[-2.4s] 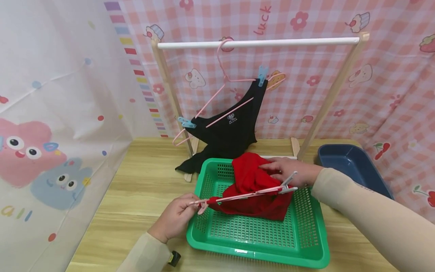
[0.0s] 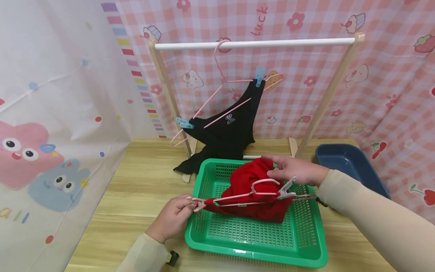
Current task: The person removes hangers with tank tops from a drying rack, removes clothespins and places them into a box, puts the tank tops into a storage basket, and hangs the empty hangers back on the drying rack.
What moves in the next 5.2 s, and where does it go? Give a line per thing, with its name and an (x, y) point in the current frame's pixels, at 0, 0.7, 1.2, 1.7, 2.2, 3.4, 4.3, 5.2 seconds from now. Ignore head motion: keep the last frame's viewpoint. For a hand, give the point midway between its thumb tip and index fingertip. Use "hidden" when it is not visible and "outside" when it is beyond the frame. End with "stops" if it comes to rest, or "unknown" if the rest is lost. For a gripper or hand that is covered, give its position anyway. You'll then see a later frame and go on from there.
pink wire hanger: (254, 193) (253, 192) (253, 189) (252, 180) (254, 178) (258, 170) stops
gray clothespin: (287, 190) (285, 187) (285, 186) (283, 178) (283, 177) (288, 164) (287, 164) (289, 169)
pink clothespin: (200, 206) (200, 205) (199, 203) (200, 196) (201, 194) (207, 190) stops
left hand: (199, 203) (200, 202) (198, 202) (197, 199) (199, 198) (207, 198) stops
right hand: (261, 165) (261, 177) (266, 183) (275, 164) (277, 177) (282, 166) stops

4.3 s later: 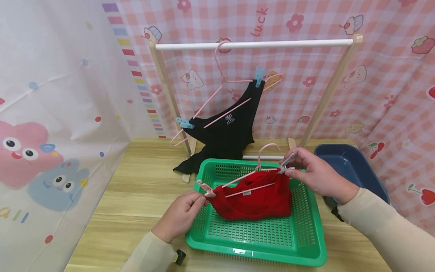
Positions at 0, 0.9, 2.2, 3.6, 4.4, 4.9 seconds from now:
gray clothespin: (287, 164) (288, 169) (299, 160) (323, 158) (321, 163) (321, 164)
right hand: (280, 166) (280, 167) (293, 162) (315, 155) (313, 161) (313, 163)

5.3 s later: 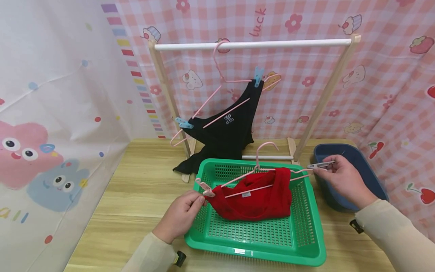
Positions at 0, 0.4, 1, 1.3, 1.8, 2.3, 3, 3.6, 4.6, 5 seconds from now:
gray clothespin: (321, 165) (320, 167) (320, 168) (319, 168) (318, 168) (324, 167) (339, 169) (339, 179) (336, 188) (335, 190)
right hand: (312, 165) (312, 167) (312, 167) (312, 168) (310, 169) (317, 166) (331, 167) (334, 180) (332, 190) unknown

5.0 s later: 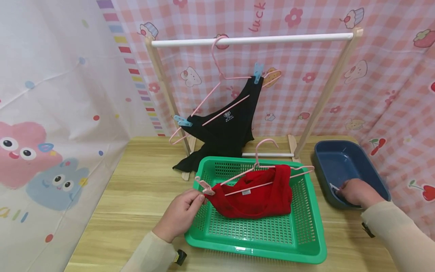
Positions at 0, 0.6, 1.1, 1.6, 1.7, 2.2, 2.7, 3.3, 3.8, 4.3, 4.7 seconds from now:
red tank top: (255, 195) (255, 195) (255, 195) (255, 195) (255, 195) (254, 196) (247, 197) (236, 201) (227, 205) (269, 183) (268, 183)

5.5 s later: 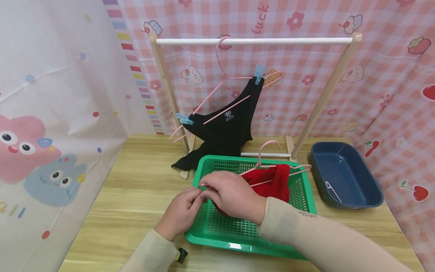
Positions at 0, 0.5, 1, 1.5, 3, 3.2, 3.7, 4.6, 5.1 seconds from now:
red tank top: (268, 182) (268, 183) (269, 183) (269, 183) (269, 183) (270, 183) (272, 182) (232, 202) (238, 201)
pink clothespin: (205, 187) (207, 185) (210, 183) (209, 184) (212, 181) (213, 180) (217, 178) (233, 178) (245, 177)
right hand: (200, 188) (202, 187) (204, 185) (204, 187) (205, 185) (206, 184) (209, 182) (225, 180) (237, 179)

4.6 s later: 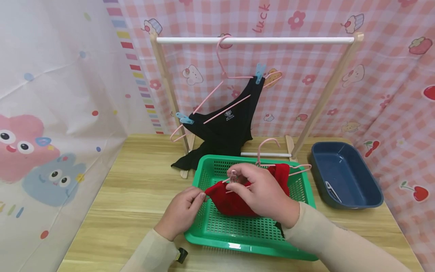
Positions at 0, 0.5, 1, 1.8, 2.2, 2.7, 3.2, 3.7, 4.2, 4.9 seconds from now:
red tank top: (232, 202) (238, 201) (242, 201) (250, 196) (253, 195) stops
pink clothespin: (234, 178) (245, 177) (251, 176) (275, 169) (302, 163) (319, 161) (340, 162) (343, 178) hidden hidden
right hand: (225, 180) (237, 179) (243, 178) (267, 165) (292, 159) (308, 155) (327, 157) (330, 174) (332, 183) (332, 184)

